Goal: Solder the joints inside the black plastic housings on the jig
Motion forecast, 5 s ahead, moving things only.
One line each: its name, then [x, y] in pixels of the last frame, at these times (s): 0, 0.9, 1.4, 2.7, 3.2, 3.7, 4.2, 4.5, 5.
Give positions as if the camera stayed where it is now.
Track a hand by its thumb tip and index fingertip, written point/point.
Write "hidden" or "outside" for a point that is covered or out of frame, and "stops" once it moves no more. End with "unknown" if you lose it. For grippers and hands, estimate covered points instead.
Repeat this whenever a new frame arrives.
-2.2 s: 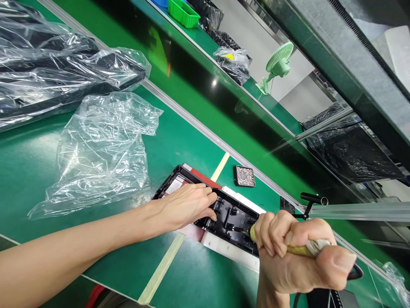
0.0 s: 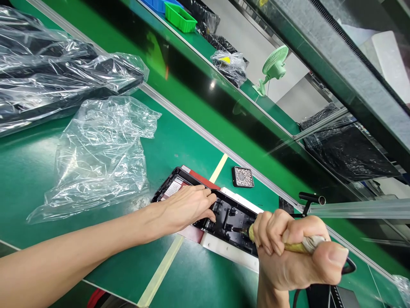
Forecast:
left hand: [214, 216]/[204, 210] [214, 215]/[204, 209] [213, 214]/[203, 210] [213, 214]/[204, 210] [214, 214]/[205, 211] [206, 208]/[217, 216] [210, 214]/[214, 217] [214, 215]/[214, 217] [214, 216]/[214, 217]
right hand: [339, 244]/[292, 247] [338, 242]/[294, 249] [347, 245]/[303, 255] [356, 242]/[299, 250] [351, 239]/[295, 246] [349, 240]/[294, 248] [347, 241]/[293, 249] [348, 241]/[293, 249] [352, 244]/[293, 249]

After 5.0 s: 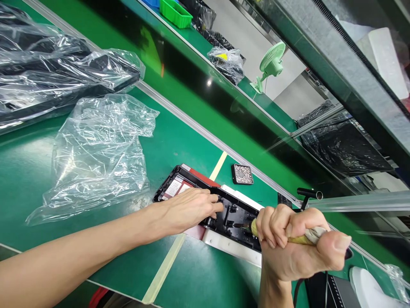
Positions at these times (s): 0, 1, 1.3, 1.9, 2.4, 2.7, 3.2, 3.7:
yellow-handled soldering iron: [288, 238] [295, 239] [295, 238] [307, 228] [296, 218] [291, 214] [290, 210] [299, 209]
right hand: [351, 234]/[295, 241] [349, 240]/[307, 257] [350, 245]/[310, 258] [378, 222]/[332, 238] [358, 209]/[315, 221] [340, 202]/[308, 215] [336, 194]/[300, 207] [327, 190]/[297, 205]

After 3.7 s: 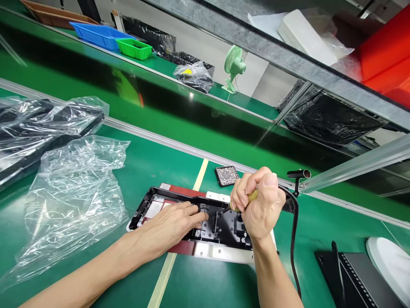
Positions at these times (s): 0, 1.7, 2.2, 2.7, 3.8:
yellow-handled soldering iron: [252, 197] hidden hidden [249, 198] [253, 187]

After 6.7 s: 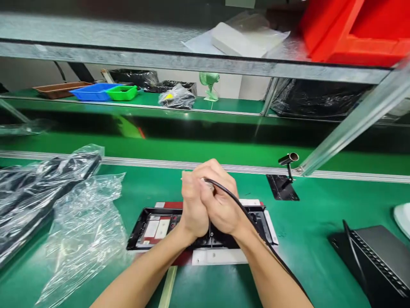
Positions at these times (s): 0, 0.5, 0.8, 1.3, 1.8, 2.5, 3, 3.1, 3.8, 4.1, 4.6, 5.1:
left hand: [189, 170]/[216, 186] [188, 169]/[198, 192] [195, 171]/[207, 193] [197, 171]/[218, 188] [191, 170]/[213, 191] [196, 174]/[219, 192] [196, 170]/[223, 186] [196, 170]/[223, 186] [197, 167]/[218, 185] [196, 166]/[219, 187] [195, 167]/[219, 183] [201, 167]/[218, 184]
right hand: [195, 183]/[185, 186] [199, 182]/[185, 184] [198, 182]/[187, 184] [198, 181]/[186, 180] [200, 182]/[191, 184] [207, 179]/[193, 185] [204, 177]/[195, 185] stops

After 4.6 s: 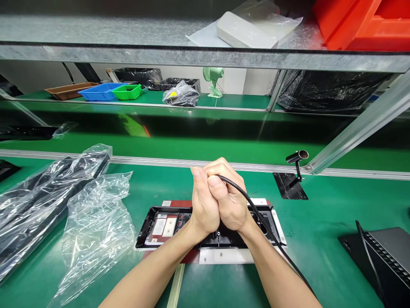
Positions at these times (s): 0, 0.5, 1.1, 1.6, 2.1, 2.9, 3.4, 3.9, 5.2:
left hand: [201, 168]/[226, 184] [208, 168]/[224, 184] [199, 167]/[222, 189] [201, 169]/[222, 188] [199, 169]/[222, 188] [200, 170]/[219, 188] stops

